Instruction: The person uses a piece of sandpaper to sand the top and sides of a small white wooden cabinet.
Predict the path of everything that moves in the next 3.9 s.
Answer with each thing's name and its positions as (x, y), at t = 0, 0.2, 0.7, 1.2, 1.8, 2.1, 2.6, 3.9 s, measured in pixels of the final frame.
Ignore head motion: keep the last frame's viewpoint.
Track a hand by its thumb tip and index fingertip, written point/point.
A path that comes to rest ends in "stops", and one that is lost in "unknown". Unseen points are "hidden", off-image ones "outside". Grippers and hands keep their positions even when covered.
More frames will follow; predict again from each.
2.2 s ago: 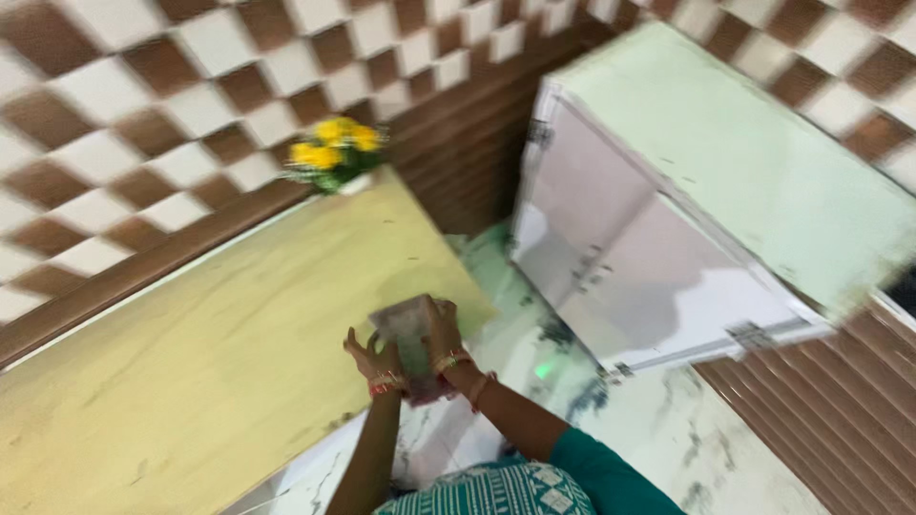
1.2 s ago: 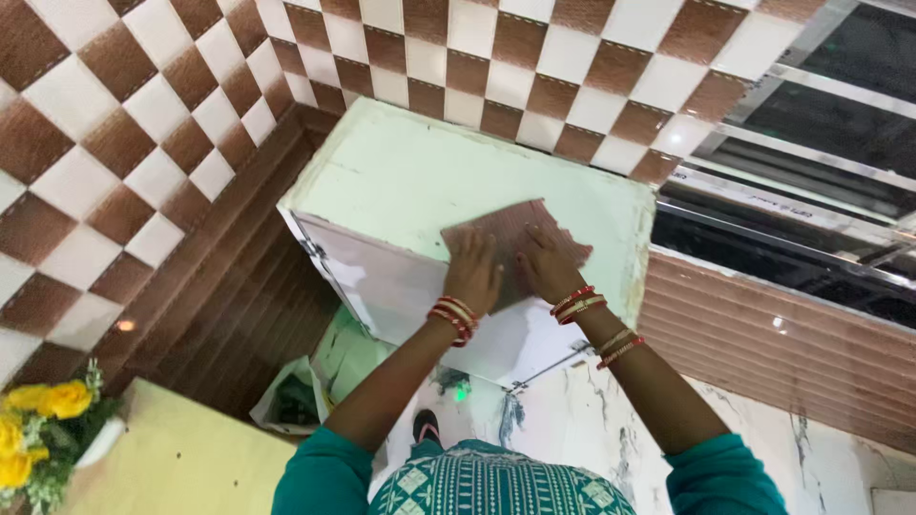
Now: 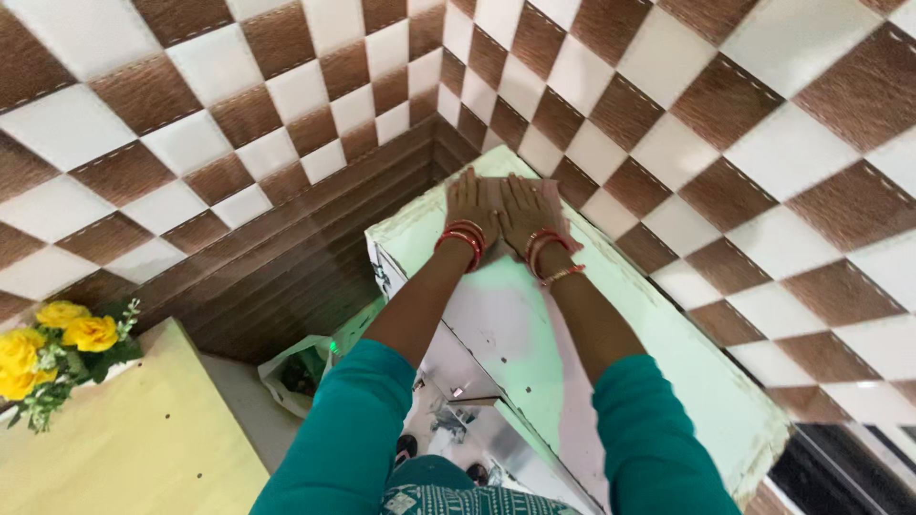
pinkish-brown sanding sheet: (507, 217) (489, 212) (470, 266) (580, 430) (625, 486) (638, 428) (653, 417) (602, 468)
left hand: (493, 213)/(477, 180) (475, 206)/(452, 176) (456, 264)/(429, 234) (568, 422)/(557, 369) (627, 474)/(642, 419) (635, 414)/(652, 370) (647, 404)/(657, 362) (596, 454)/(605, 402)
right hand: (501, 212)/(504, 182) (482, 207)/(485, 177) (460, 264)/(461, 229) (574, 431)/(587, 387) (626, 482)/(663, 450) (636, 425)/(671, 396) (657, 420)/(688, 399) (603, 467)/(634, 437)

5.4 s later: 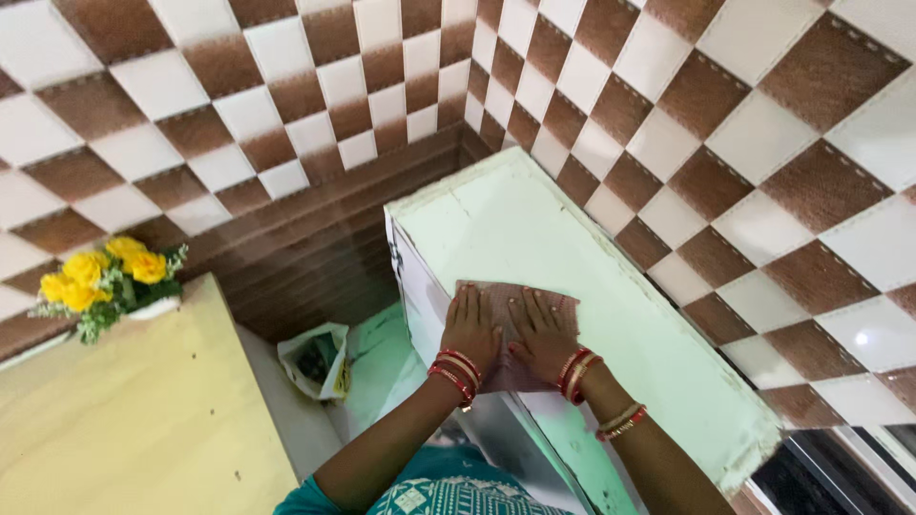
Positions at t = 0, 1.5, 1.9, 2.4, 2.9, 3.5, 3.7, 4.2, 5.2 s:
pinkish-brown sanding sheet: (514, 335) (469, 274) (474, 236) (503, 317) (561, 307) (521, 205) (494, 208) (457, 250) (556, 351)
left hand: (499, 328)/(482, 291) (460, 267)/(443, 234) (463, 229)/(446, 199) (491, 313)/(477, 272) (544, 298)/(544, 260) (510, 198)/(502, 171) (480, 202)/(470, 173) (442, 250)/(428, 218) (543, 352)/(520, 313)
right hand: (512, 346)/(513, 302) (468, 280)/(471, 242) (470, 240)/(475, 206) (497, 330)/(501, 286) (544, 316)/(564, 276) (510, 205)/(524, 183) (483, 209)/(497, 183) (448, 259)/(456, 221) (552, 367)/(553, 319)

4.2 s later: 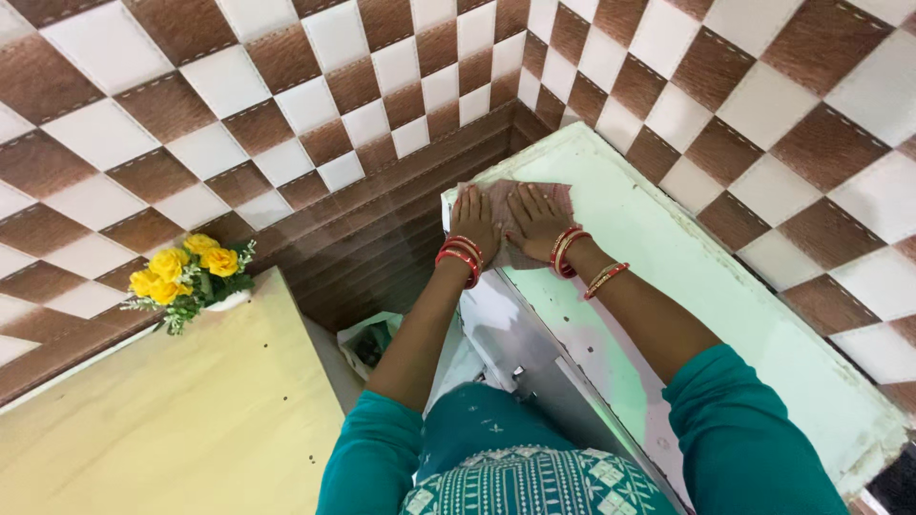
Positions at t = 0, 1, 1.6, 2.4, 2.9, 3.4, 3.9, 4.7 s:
pinkish-brown sanding sheet: (514, 223) (625, 319) (755, 449) (783, 397) (691, 259) (573, 189) (535, 235) (723, 446)
left hand: (498, 224)/(482, 192) (612, 320)/(586, 282) (728, 447)/(704, 395) (759, 388)/(746, 337) (678, 259)/(665, 220) (567, 191)/(547, 166) (524, 237)/(498, 210) (703, 450)/(688, 398)
right hand: (507, 232)/(512, 193) (622, 335)/(621, 287) (748, 474)/(746, 419) (776, 412)/(779, 366) (688, 266)/(693, 237) (567, 191)/(571, 164) (534, 240)/(528, 210) (727, 462)/(719, 412)

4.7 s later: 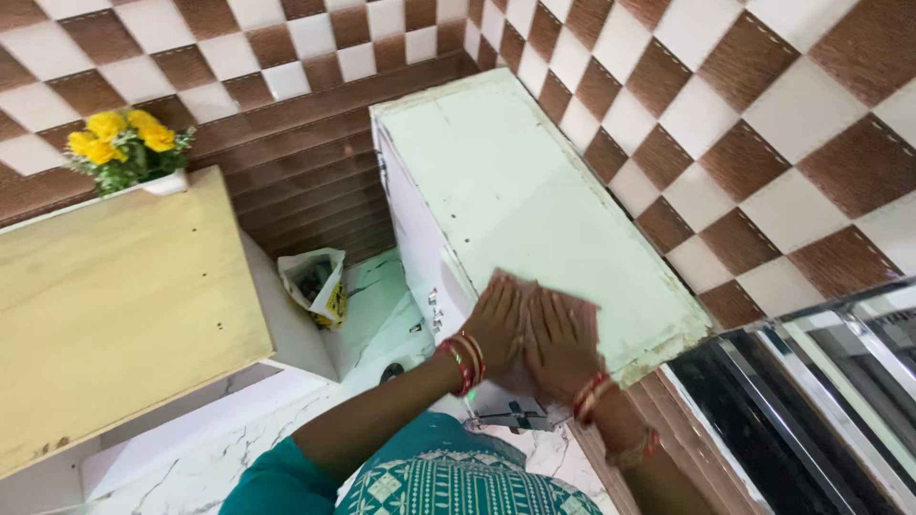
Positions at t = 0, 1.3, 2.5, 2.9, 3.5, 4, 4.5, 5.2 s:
pinkish-brown sanding sheet: (534, 333) (571, 366) (509, 112) (469, 113) (463, 187) (481, 225) (513, 306) (598, 396)
left hand: (521, 338)/(519, 296) (558, 366)/(556, 313) (498, 108)/(490, 77) (459, 109)/(442, 81) (454, 191)/(431, 164) (473, 231)/(450, 203) (505, 309)/(481, 274) (593, 425)/(563, 381)
right hand: (530, 342)/(535, 303) (557, 372)/(587, 330) (500, 113)/(518, 93) (461, 109)/(473, 88) (457, 190)/(457, 162) (475, 228)/(476, 198) (504, 311)/(504, 272) (598, 430)/(589, 378)

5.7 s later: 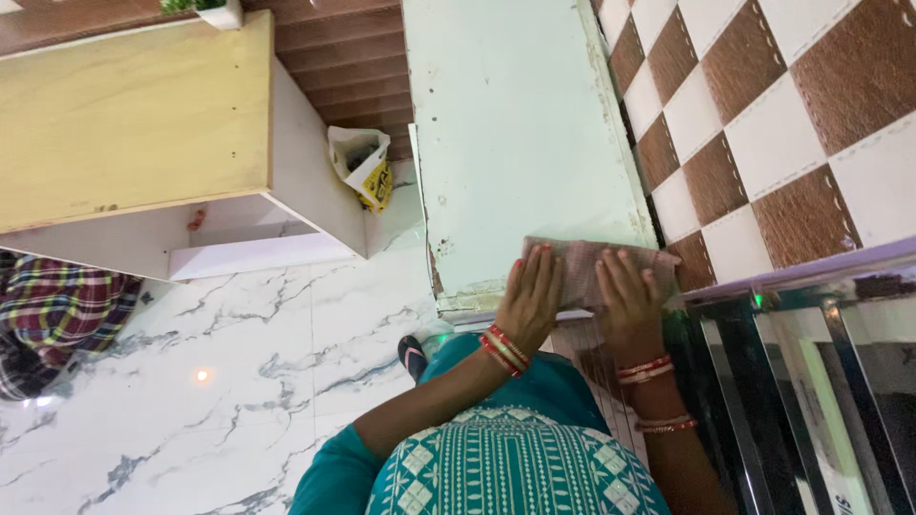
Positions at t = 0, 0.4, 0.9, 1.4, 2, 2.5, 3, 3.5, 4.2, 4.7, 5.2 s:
pinkish-brown sanding sheet: (587, 276) (486, 280) (545, 291) (529, 289) (534, 302) (506, 299) (480, 190) (474, 108) (476, 177) (523, 289) (547, 202)
left hand: (552, 298)/(555, 258) (451, 304)/(447, 269) (506, 308)/(513, 271) (497, 298)/(499, 263) (500, 317)/(502, 281) (484, 319)/(477, 271) (464, 183)/(451, 148) (462, 101)/(450, 76) (462, 175)/(449, 138) (509, 292)/(498, 243) (531, 197)/(531, 159)
right hand: (605, 290)/(599, 262) (499, 298)/(484, 267) (564, 306)/(555, 271) (554, 302)/(535, 275) (556, 319)/(549, 293) (517, 315)/(503, 270) (470, 191)/(471, 155) (465, 101)/(466, 71) (465, 175)/(471, 140) (510, 294)/(520, 247) (531, 194)/(553, 164)

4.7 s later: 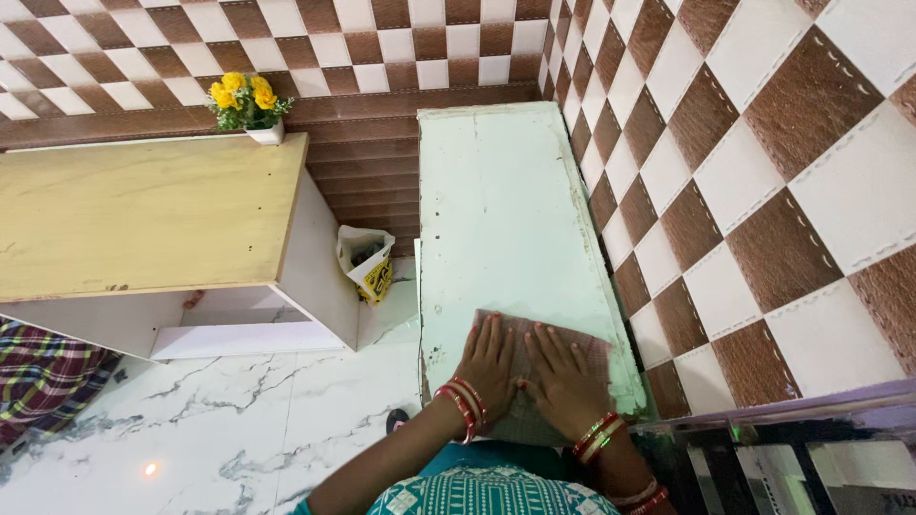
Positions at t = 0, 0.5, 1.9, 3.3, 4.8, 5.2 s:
pinkish-brown sanding sheet: (534, 375) (550, 287) (478, 161) (521, 382) (472, 313) (471, 268)
left hand: (520, 378)/(507, 329) (534, 282)/(533, 247) (462, 159)/(458, 133) (521, 413)/(487, 354) (460, 326)/(431, 283) (457, 279)/(432, 241)
right hand: (521, 381)/(529, 333) (535, 281)/(554, 252) (461, 154)/(471, 134) (506, 418)/(510, 359) (443, 317)/(436, 277) (442, 268)/(442, 233)

